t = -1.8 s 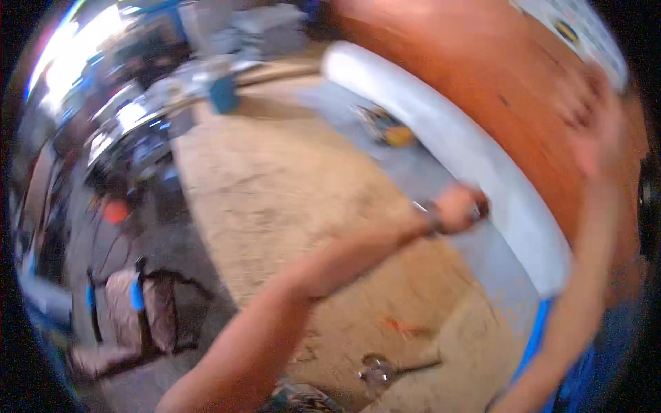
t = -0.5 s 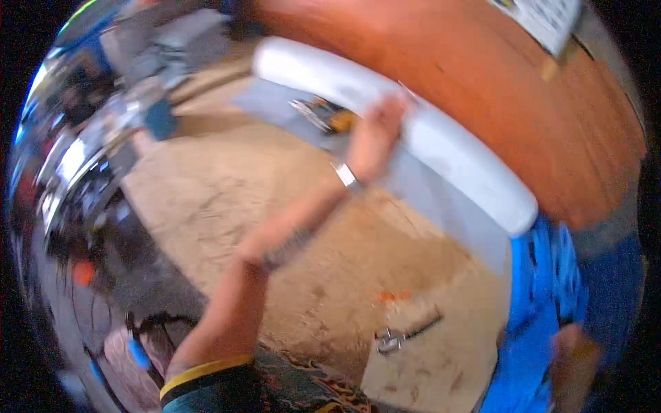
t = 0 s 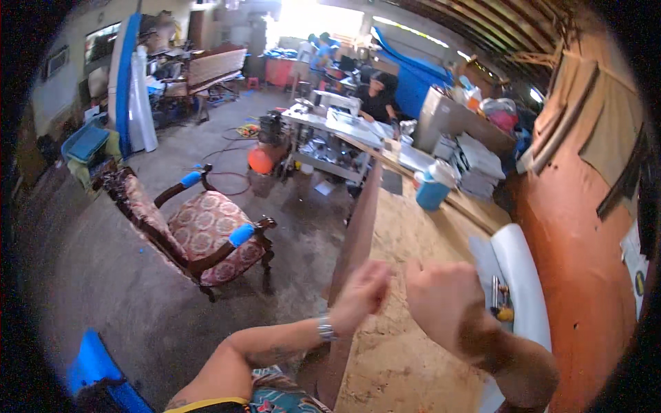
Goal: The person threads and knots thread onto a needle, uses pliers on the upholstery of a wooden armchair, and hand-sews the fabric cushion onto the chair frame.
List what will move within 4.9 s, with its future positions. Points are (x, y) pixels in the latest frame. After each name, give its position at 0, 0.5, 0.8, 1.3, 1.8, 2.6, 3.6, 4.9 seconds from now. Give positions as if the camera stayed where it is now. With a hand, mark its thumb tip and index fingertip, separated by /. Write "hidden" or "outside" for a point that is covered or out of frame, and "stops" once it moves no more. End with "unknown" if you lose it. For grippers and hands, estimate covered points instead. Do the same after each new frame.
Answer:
long strand of orange thread: hidden (175, 287) (137, 312) hidden hidden hidden hidden hidden
left hand: (382, 267)/(388, 269) (107, 279)/(108, 278) (99, 353)/(101, 353) outside outside outside unknown
right hand: (425, 280)/(436, 276) (272, 271)/(293, 277) (180, 200)/(184, 223) (170, 169)/(171, 176) (201, 176)/(201, 180) (209, 165)/(210, 169) (92, 370)/(91, 369) (89, 390)/(86, 386)

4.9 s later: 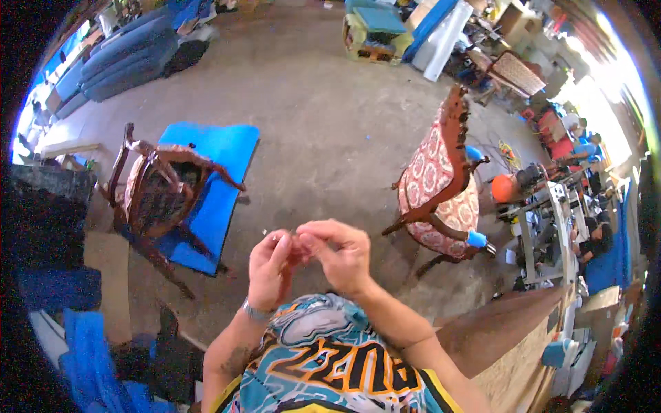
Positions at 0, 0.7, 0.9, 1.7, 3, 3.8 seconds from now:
curved metal needle: (266, 232) (280, 230) (281, 231) hidden hidden outside
left hand: (284, 238)/(294, 239) (296, 237)/(307, 239) (297, 237)/(308, 237) (302, 236)/(301, 238) (357, 256)/(358, 266) outside
right hand: (304, 238)/(303, 231) (316, 238)/(317, 230) (316, 238)/(319, 231) (316, 235)/(316, 231) (336, 238)/(325, 242) (220, 142)/(224, 138)

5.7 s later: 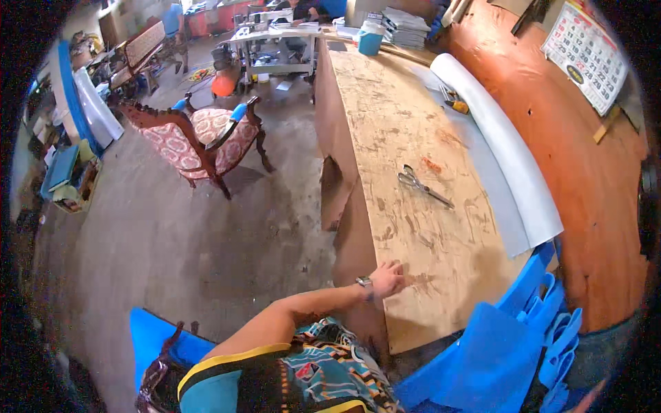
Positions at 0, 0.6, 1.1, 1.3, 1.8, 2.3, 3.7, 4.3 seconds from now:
long strand of orange thread: hidden hidden (306, 277) (291, 275) (298, 292) (323, 301) (327, 311) (327, 313)
left hand: (400, 286)/(402, 283) (388, 280)/(384, 268) (276, 270)/(285, 262) (284, 276)/(291, 273) (293, 305)/(298, 301) (311, 304)/(321, 295) (319, 318)/(323, 309) (318, 316)/(324, 317)

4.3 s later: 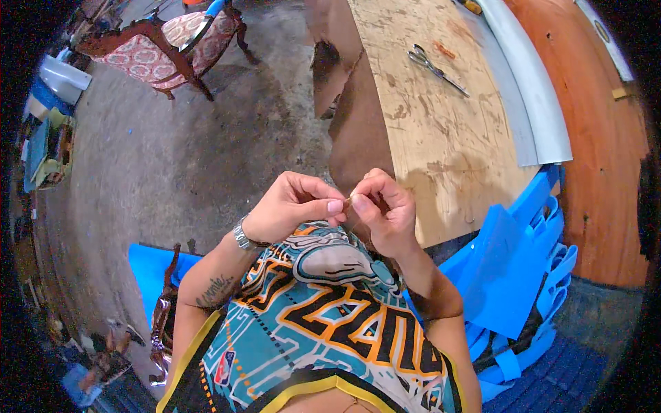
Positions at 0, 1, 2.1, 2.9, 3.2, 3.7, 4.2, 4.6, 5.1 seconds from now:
long strand of orange thread: (348, 200) (352, 195) (363, 196) (367, 200) (368, 200) (370, 185) (377, 175) stops
left hand: (337, 206)/(344, 206) (341, 191)/(348, 196) (353, 186)/(358, 194) (354, 193)/(361, 199) (358, 202)/(363, 200) (362, 192)/(365, 188) (369, 181)/(372, 180) (365, 179)/(363, 177) (366, 176)/(364, 172)
right hand: (354, 198)/(356, 201) (357, 194)/(363, 191) (370, 199)/(375, 194) (382, 207)/(379, 198) (381, 201)/(378, 196) (373, 187)/(379, 179) (382, 172)/(385, 173) (378, 176)/(386, 172) (377, 172)/(388, 170)

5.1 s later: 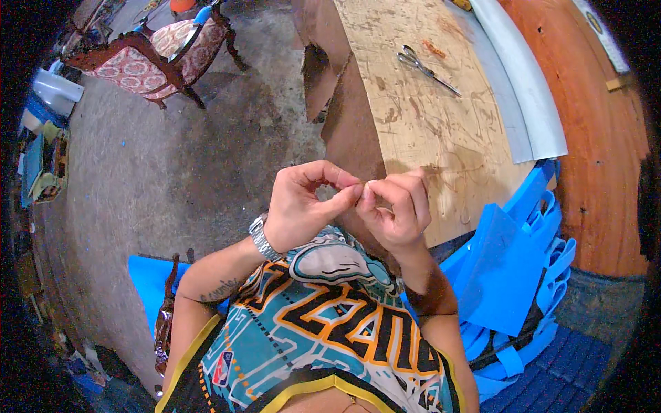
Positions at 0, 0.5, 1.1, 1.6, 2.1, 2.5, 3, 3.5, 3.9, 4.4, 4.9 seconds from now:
long strand of orange thread: (364, 186) hidden hidden (371, 196) (361, 189) (377, 200) (354, 212) (372, 201) (368, 201) (365, 220) (379, 214)
left hand: (354, 190)/(352, 186) (349, 180)/(361, 181) (354, 184)/(364, 191) (362, 194)/(364, 192) (335, 166)/(340, 170) (347, 199)/(353, 170) (345, 227)/(349, 224) (350, 205)/(370, 196) (358, 203)/(359, 195) (356, 234)/(349, 220) (365, 222)/(374, 209)
right hand: (364, 186)/(375, 185) (367, 189)/(380, 185) (371, 194)/(382, 193) (369, 200)/(380, 197) (370, 202)/(378, 200) (379, 200)/(386, 196) (363, 204)/(370, 198) (376, 206)/(380, 206) (374, 211)/(382, 204) (378, 225)/(377, 221) (382, 213)/(390, 211)

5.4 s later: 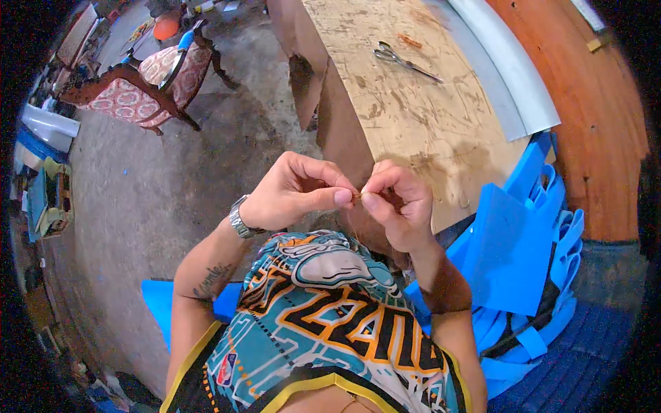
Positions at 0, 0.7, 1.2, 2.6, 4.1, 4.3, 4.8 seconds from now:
long strand of orange thread: (358, 198) (346, 193) (349, 197) (350, 195) (348, 185) (346, 187) (349, 182)
left hand: (345, 195)/(351, 197) (332, 180)/(337, 187) (337, 184)/(345, 189) (339, 188)/(344, 186) (341, 196)/(334, 193) (341, 196)/(335, 197) (346, 179)/(344, 176)
right hand: (362, 199)/(369, 196) (361, 194)/(356, 187) (356, 186)/(357, 187) (358, 184)/(358, 185) (355, 185)/(353, 178) (348, 190)/(349, 183) (353, 176)/(351, 181)

